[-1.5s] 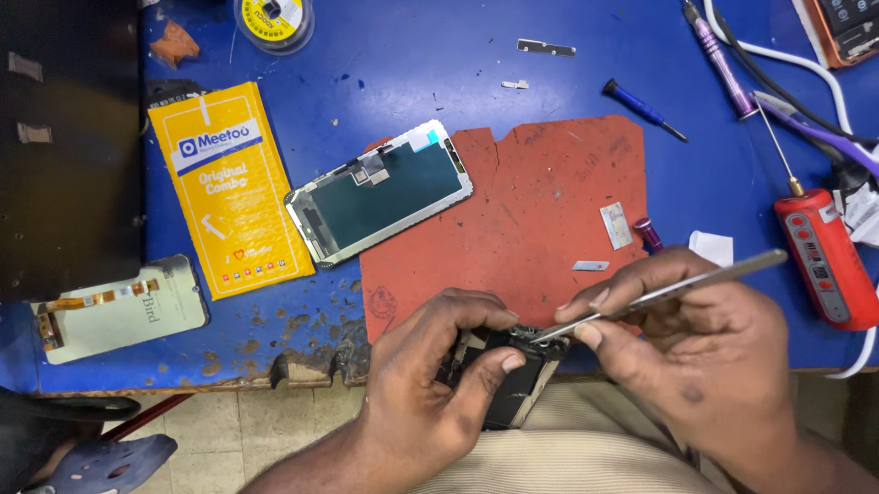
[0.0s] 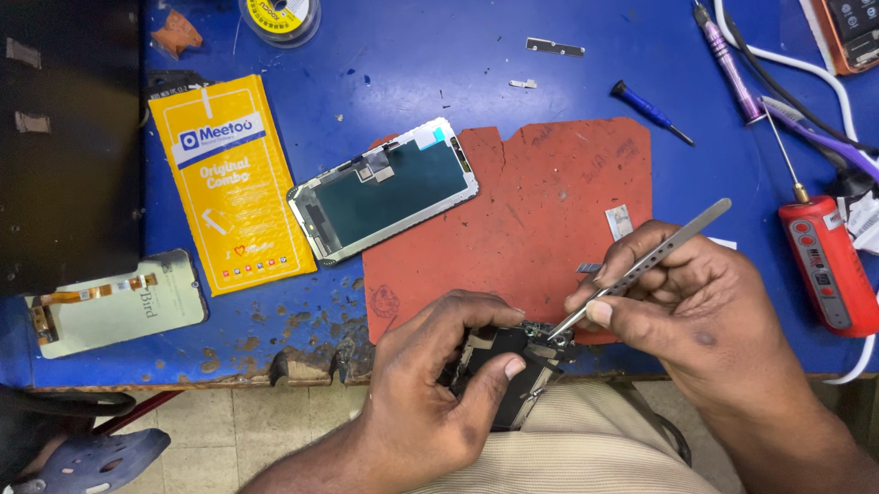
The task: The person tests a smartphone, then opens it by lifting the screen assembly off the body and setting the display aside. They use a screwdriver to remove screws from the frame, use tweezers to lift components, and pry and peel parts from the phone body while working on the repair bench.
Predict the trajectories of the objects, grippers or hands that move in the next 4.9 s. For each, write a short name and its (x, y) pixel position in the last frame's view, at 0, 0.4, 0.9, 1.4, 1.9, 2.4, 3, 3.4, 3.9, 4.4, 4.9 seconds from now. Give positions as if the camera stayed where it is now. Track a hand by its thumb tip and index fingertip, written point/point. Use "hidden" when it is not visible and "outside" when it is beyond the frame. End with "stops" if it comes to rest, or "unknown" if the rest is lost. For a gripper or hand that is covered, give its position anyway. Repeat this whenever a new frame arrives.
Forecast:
metal tweezers: (641, 268) (645, 266) (650, 267) (650, 267) (645, 264) (634, 269) (691, 361) (673, 329) (665, 317) stops
small black earpiece flex cable assembly: (544, 346) (546, 345) (548, 344) (548, 345) (547, 341) (533, 342) (532, 374) (536, 374) (539, 372) (545, 377) (550, 380)
left hand: (513, 360)/(509, 319) (512, 361)/(507, 319) (513, 359)/(508, 321) (509, 357)/(508, 319) (503, 346)/(505, 315) (498, 338)/(501, 311) (493, 362)/(497, 342) (494, 355)/(497, 335) stops
right hand: (604, 308)/(609, 282) (612, 308)/(614, 279) (612, 306)/(615, 283) (614, 306)/(617, 282) (613, 301)/(613, 277) (596, 311)/(603, 285) (615, 390)/(623, 354) (616, 371)/(618, 338) (617, 361)/(618, 329) stops

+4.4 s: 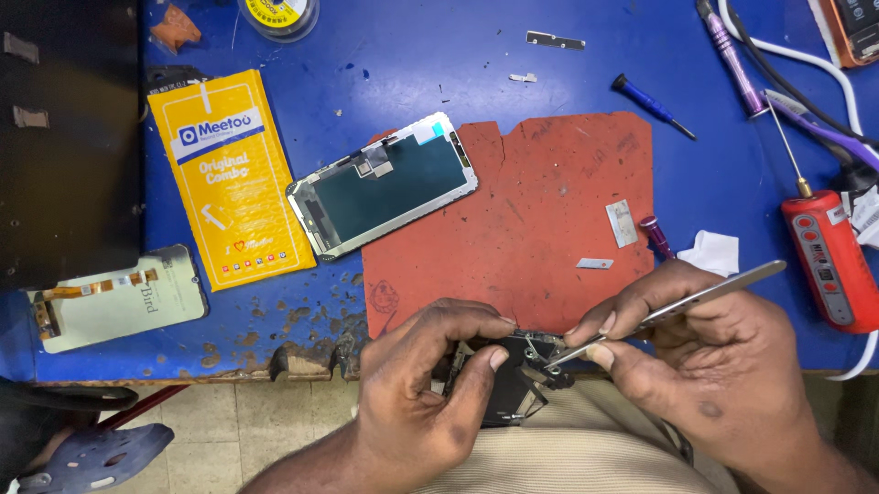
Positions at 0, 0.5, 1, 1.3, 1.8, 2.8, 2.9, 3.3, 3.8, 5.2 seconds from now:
metal tweezers: (663, 314) (665, 314) (666, 313) (658, 316) (714, 408) (636, 406) (631, 404) (632, 400) (696, 339) (610, 394)
black phone display assembly: (501, 387) (501, 385) (502, 383) (494, 377) (507, 338) (515, 321) stops
small black earpiece flex cable assembly: (544, 372) (549, 375) (554, 379) (557, 383) (606, 307) (612, 293) (608, 293) (594, 299) (588, 315) (564, 305)
left hand: (495, 349)/(497, 327) (495, 346)/(494, 326) (495, 344)/(495, 324) (482, 334)/(481, 314) (502, 278)/(505, 251) (582, 330)/(589, 288) (587, 331)/(594, 290) (568, 329)/(576, 299) (561, 326)/(559, 300) (540, 320)/(546, 303)
right hand: (615, 358)/(617, 327) (620, 359)/(619, 328) (624, 361)/(627, 326) (626, 362)/(627, 331) (657, 383)/(677, 373) (607, 382)/(622, 384) (605, 383)/(619, 386) (609, 385)/(625, 386) (642, 322)/(648, 292) (569, 329)/(586, 311)

